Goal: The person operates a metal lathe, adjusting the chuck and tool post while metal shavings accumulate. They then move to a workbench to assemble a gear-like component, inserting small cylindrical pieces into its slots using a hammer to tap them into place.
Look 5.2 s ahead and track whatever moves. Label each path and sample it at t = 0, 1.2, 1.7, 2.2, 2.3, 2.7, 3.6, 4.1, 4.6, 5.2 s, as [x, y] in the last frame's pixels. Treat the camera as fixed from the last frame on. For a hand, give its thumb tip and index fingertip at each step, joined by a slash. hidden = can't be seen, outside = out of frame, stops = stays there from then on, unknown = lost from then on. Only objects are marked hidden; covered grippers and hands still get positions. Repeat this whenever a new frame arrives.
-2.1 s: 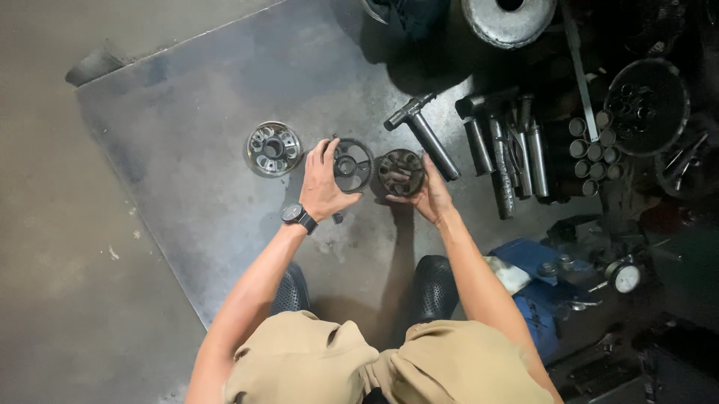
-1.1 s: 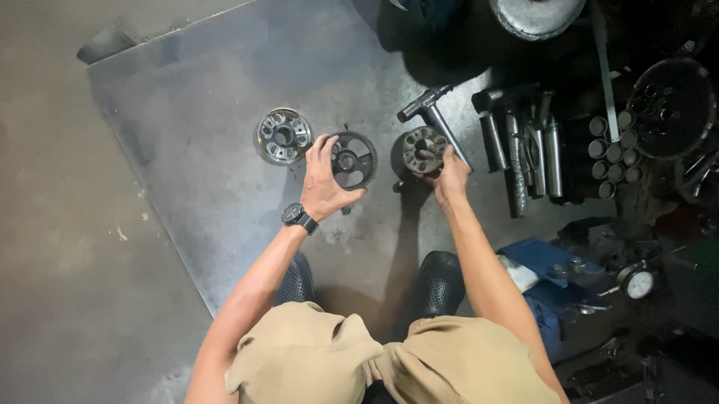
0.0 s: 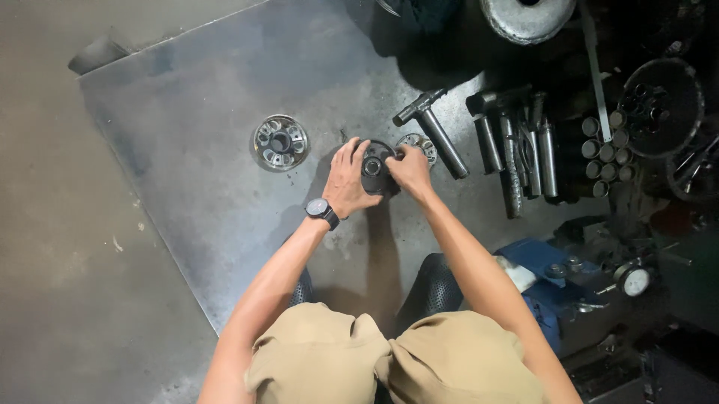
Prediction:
dark spoked gear wheel: [373, 167] [363, 165] [335, 82] [325, 66] stops
bunch of small black rubber dampers: hidden hidden [374, 137] [374, 137] [374, 137] [370, 143] [402, 139] [409, 116] hidden hidden
left hand: [378, 197]/[365, 141] [373, 193]/[352, 135] [352, 98]/[325, 40] [360, 161]/[357, 144] [357, 195]/[357, 180] [355, 185]/[357, 171] [397, 157]/[398, 138] [403, 135]/[404, 110] [335, 97]/[331, 81] [252, 106]/[223, 77]
right hand: [388, 159]/[394, 152] [385, 143]/[398, 125] [416, 155]/[417, 149] [395, 180]/[402, 164] [390, 168]/[395, 151] [380, 153]/[369, 139] [415, 130]/[392, 135] [419, 117]/[401, 121] outside [356, 193]/[354, 185]

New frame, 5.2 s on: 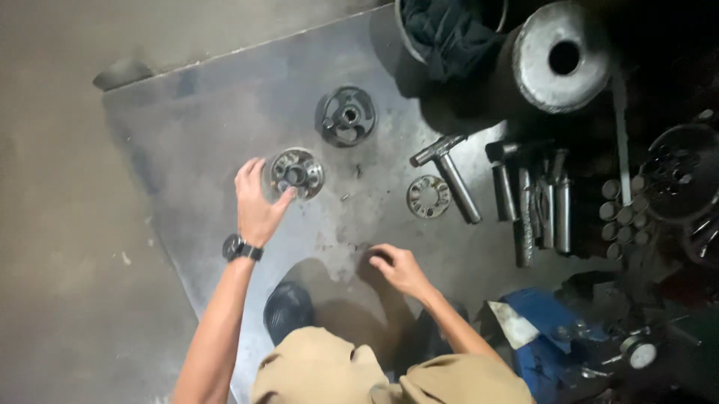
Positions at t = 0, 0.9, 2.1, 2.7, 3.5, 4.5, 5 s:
left hand: [286, 185]/[263, 160] [343, 215]/[346, 197] [330, 206]/[302, 147] [342, 177]/[329, 128] outside unknown
right hand: [371, 260]/[370, 250] [373, 182]/[372, 174] [469, 188]/[458, 192] [498, 198]/[488, 201] [430, 241]/[420, 244] outside [590, 192]/[578, 181]

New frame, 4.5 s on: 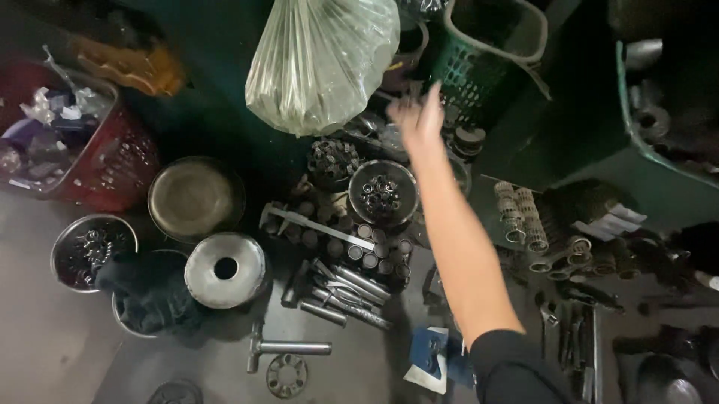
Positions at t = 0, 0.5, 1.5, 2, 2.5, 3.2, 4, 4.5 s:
right hand: [437, 96]/[420, 98] [292, 311]/[281, 313] outside unknown

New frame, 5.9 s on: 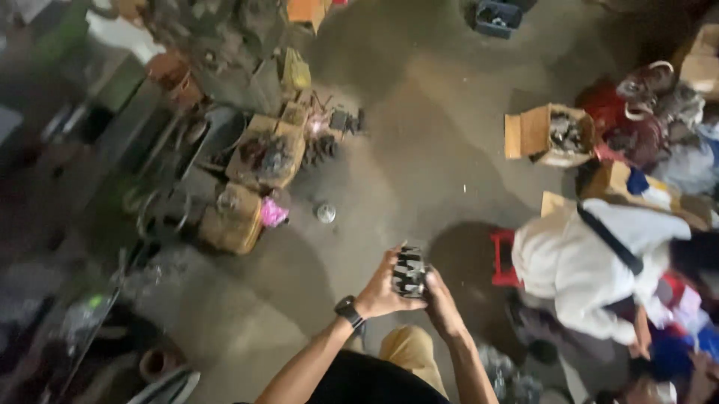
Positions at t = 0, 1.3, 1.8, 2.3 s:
silver clutch basket: [410, 272] outside outside outside
left hand: [422, 308]/[405, 247] outside outside outside
right hand: [430, 276]/[413, 262] outside outside outside

